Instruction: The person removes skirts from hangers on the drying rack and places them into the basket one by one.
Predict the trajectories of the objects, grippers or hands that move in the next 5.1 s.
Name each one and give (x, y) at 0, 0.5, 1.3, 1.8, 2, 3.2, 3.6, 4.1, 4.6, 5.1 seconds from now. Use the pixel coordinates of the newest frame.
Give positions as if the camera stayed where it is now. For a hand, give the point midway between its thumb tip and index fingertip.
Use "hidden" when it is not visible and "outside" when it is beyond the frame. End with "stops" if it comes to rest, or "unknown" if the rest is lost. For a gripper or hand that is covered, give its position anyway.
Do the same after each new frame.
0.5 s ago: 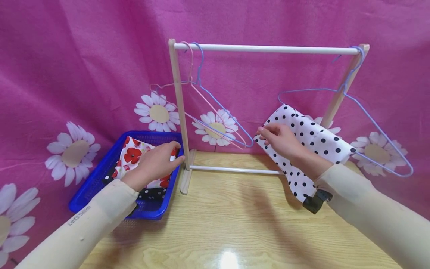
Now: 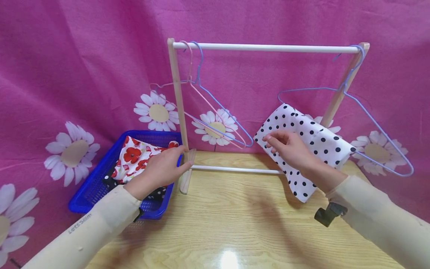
left hand: (194, 156) (200, 163) (211, 172) (215, 174) (218, 176) (230, 177) (234, 177) (242, 179) (249, 183) (252, 185)
right hand: (265, 138) (267, 148) (271, 163) (272, 168) (275, 170) (296, 168) (302, 164) (314, 161) (331, 152) (347, 143)

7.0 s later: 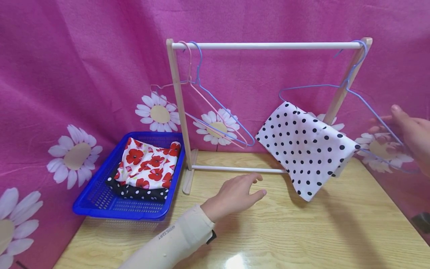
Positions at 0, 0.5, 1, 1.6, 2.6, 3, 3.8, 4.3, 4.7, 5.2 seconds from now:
blue wire hanger: (348, 114) (345, 114) (341, 113) (338, 112) (332, 113) (330, 113) (322, 113) (320, 112) (316, 111) (310, 111)
right hand: (377, 116) (369, 121) (363, 127) (360, 129) (353, 128) (350, 128) (339, 127) (337, 127) (331, 127) (326, 127)

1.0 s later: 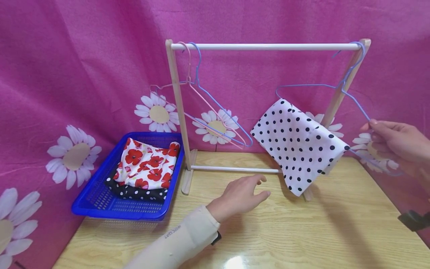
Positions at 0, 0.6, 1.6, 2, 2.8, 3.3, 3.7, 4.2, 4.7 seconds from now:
blue wire hanger: (339, 114) (337, 113) (330, 114) (329, 114) (321, 113) (318, 113) (314, 112) (309, 112) (307, 111)
right hand: (361, 128) (359, 130) (351, 129) (348, 129) (338, 128) (335, 128) (330, 127) (324, 128) (323, 127)

